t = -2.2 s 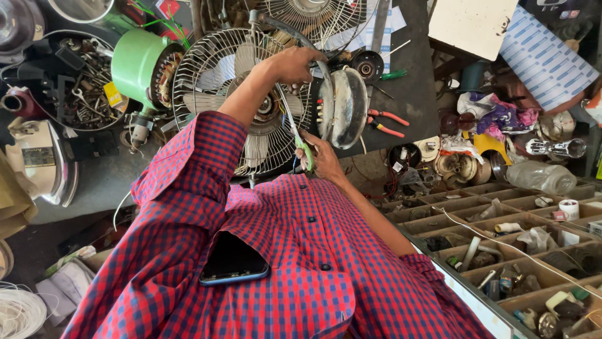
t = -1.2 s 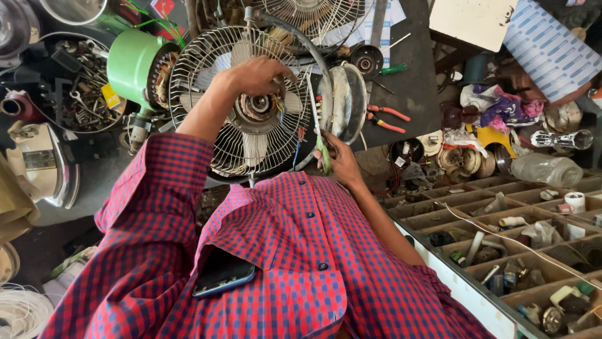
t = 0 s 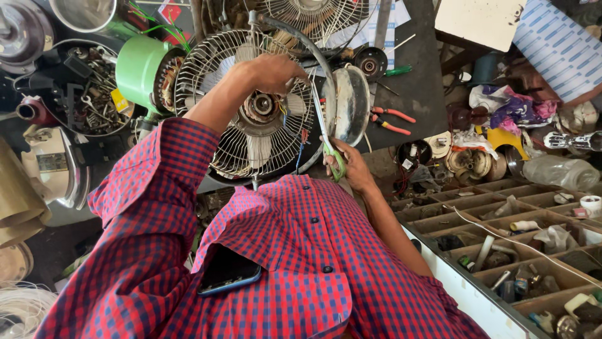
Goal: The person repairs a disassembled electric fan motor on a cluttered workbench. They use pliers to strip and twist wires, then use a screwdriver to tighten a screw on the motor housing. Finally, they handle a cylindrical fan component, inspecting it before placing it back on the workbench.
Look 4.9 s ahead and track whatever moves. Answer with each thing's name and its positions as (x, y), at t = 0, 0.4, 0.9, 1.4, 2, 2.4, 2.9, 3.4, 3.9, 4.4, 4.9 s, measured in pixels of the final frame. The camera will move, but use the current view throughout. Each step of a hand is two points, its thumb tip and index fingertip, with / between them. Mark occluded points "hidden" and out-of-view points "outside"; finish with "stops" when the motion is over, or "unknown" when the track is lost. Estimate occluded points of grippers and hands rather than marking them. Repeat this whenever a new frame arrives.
green-handled scissors: (325, 137) (323, 138) (316, 138) (308, 144) (298, 140) (286, 126) (282, 121) (278, 117) (317, 104) (396, 84) (384, 75)
left hand: (284, 93)/(308, 82) (291, 88)/(310, 82) (262, 88)/(284, 73) (262, 88)/(262, 54) (262, 92)/(251, 51) (265, 88)/(250, 48) (261, 89)/(243, 49) (259, 91)/(244, 50) (242, 83)/(208, 44) (259, 98)/(234, 66) (273, 96)/(246, 62)
right hand: (325, 158)/(322, 138) (323, 158)/(319, 139) (316, 156)/(312, 137) (322, 170)/(303, 151) (320, 153)/(288, 146) (307, 137)/(276, 137) (306, 130)/(271, 127) (301, 129)/(272, 131) (330, 129)/(308, 117) (389, 101)/(397, 85) (386, 89)/(379, 78)

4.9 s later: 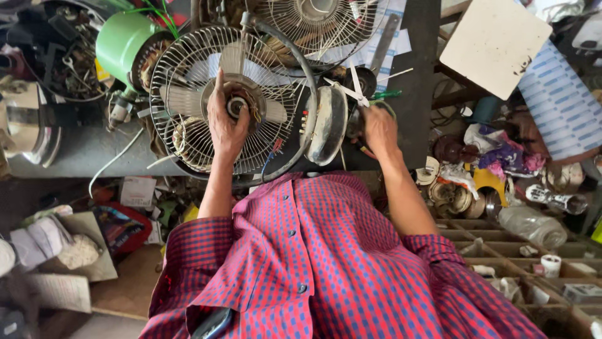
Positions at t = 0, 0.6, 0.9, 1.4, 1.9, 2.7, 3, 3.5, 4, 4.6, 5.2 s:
left hand: (244, 107)/(217, 70) (268, 110)/(230, 74) (271, 111)/(230, 79) (274, 114)/(214, 101) (272, 112)/(214, 99) (253, 115)/(215, 96) (250, 122)/(212, 97) (255, 114)/(216, 95) stops
right hand: (364, 113)/(358, 101) (266, 100)/(267, 94) (266, 100)/(267, 97) (269, 107)/(261, 99) (239, 99)/(241, 98) (267, 96)/(261, 95) (259, 120)/(256, 107) (263, 119)/(262, 111) (266, 117)/(261, 111) (265, 115)/(261, 110) (287, 109)/(282, 103)

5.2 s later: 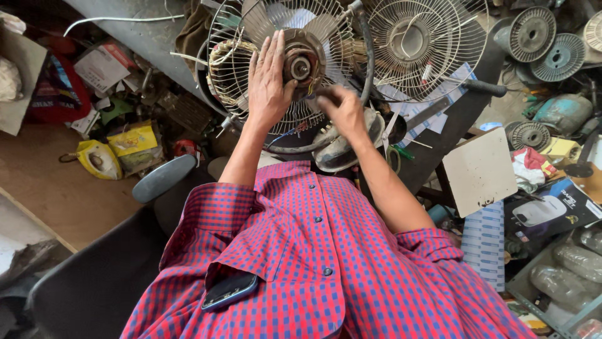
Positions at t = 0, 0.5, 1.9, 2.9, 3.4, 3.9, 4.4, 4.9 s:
round beige motor cover: hidden hidden hidden hidden hidden hidden (440, 230) (430, 180)
left hand: (291, 83)/(279, 35) (290, 83)/(270, 40) (365, 117)/(395, 111) (367, 185)/(373, 175) unknown
right hand: (320, 101)/(319, 93) (306, 89)/(297, 98) (301, 226)/(304, 221) (403, 245)/(403, 245) (466, 263)/(472, 268) (451, 269)/(455, 269) (420, 239)/(431, 235) (412, 213)/(426, 200)

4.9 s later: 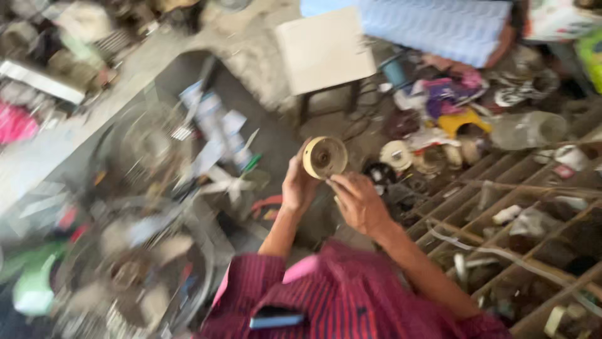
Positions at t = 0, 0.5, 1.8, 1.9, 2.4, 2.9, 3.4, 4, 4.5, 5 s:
round beige motor cover: (325, 157) (259, 217) (246, 252) (244, 247) (241, 248) (242, 248) (242, 248) (241, 247) (242, 245) (241, 241)
left hand: (294, 159)/(311, 144) (232, 206)/(262, 185) (252, 256)/(227, 233) (259, 252)/(224, 234) (241, 268)/(218, 245) (248, 266)/(216, 247) (246, 268)/(216, 249) (244, 268)/(211, 250) (245, 264)/(210, 246) (237, 263)/(225, 240)
right hand: (340, 197)/(333, 179) (281, 242)/(274, 206) (264, 273)/(224, 240) (264, 268)/(226, 235) (261, 269)/(225, 233) (262, 263)/(227, 228) (265, 262)/(228, 226) (264, 260)/(226, 225) stops

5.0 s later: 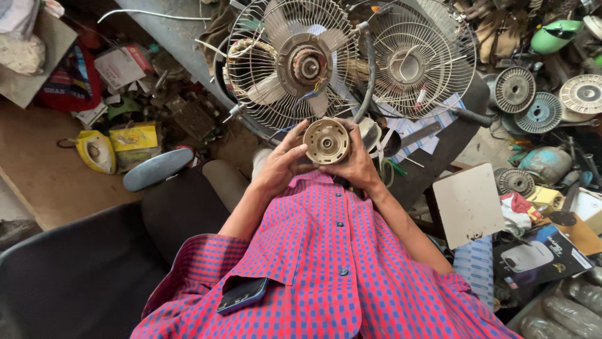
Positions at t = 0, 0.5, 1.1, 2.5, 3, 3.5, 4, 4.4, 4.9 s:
round beige motor cover: (326, 141) (296, 113) (178, 13) (238, 70) (315, 97) (355, 132) (370, 150) (383, 158) (404, 174)
small red container: hidden hidden outside (397, 77) (435, 195) (428, 198) (423, 196) (437, 203) (464, 218)
left hand: (303, 147)/(307, 122) (273, 104)/(290, 93) (143, 1)/outside (205, 49)/(237, 45) (291, 77)/(323, 69) (339, 117)/(363, 109) (352, 136)/(376, 129) (368, 142)/(390, 137) (392, 153)/(413, 152)
right hand: (320, 170)/(334, 120) (351, 124)/(363, 94) outside (386, 105)/(416, 69) (422, 200)/(451, 191) (413, 207)/(429, 201) (413, 208)/(426, 202) (438, 215)/(449, 201) (413, 195)/(410, 177)

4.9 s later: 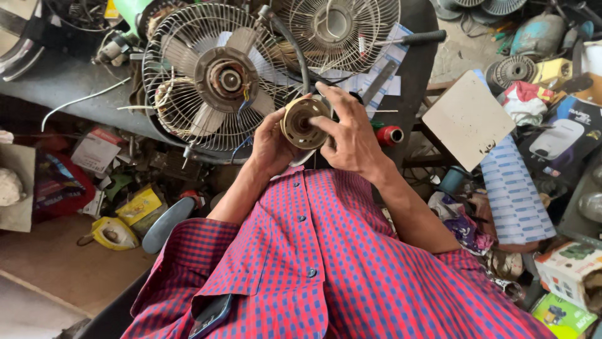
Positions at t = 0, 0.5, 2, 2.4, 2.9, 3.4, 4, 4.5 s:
round beige motor cover: (307, 122) (299, 124) (283, 122) (284, 123) (297, 124) stops
small red container: (389, 136) (389, 136) (387, 133) (386, 134) (375, 135) stops
left hand: (282, 109)/(308, 96) (274, 109)/(301, 94) (260, 116)/(282, 96) (259, 118)/(283, 97) (271, 114)/(296, 97) stops
right hand: (326, 138)/(313, 122) (323, 143)/(305, 122) (389, 152)/(394, 134) (386, 152)/(395, 139) (366, 140)/(355, 118) (315, 143)/(301, 124) (315, 147)/(300, 124) (323, 149)/(306, 135)

